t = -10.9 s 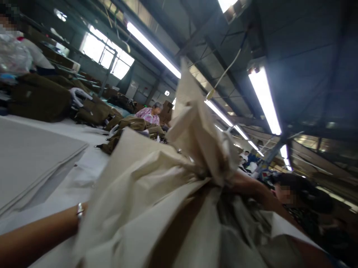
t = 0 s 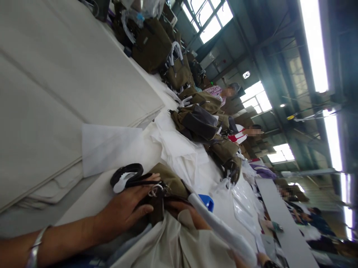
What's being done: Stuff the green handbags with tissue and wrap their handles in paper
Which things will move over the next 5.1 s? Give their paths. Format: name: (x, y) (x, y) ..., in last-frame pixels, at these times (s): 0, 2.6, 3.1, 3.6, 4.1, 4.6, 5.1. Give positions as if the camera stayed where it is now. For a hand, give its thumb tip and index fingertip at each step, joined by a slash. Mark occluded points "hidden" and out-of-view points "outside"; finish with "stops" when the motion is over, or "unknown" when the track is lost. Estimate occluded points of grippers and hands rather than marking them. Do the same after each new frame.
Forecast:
crumpled beige tissue paper: hidden outside (225, 254) (231, 238) (221, 247) (198, 241) (161, 245)
olive green handbag: (159, 197) outside outside outside outside outside (178, 254)
left hand: (149, 207)/(158, 182) outside (226, 220)/(213, 198) unknown

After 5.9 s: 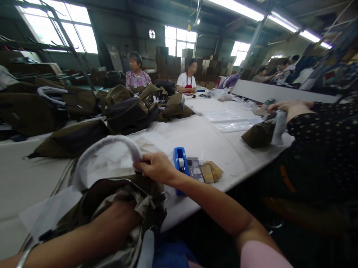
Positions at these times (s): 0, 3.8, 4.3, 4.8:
olive green handbag: (112, 220) (132, 202) (121, 201) (107, 222)
right hand: (130, 168)/(136, 175) (112, 230)/(134, 231) (103, 237)/(127, 234) (133, 213)/(145, 226)

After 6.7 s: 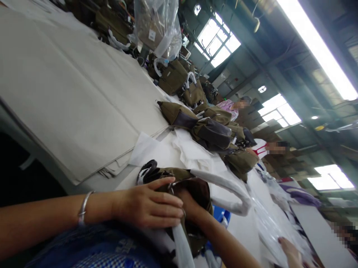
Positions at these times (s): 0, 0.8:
coiled black strap: (148, 170) (160, 148)
left hand: (167, 219)/(176, 229) (153, 156)/(161, 154)

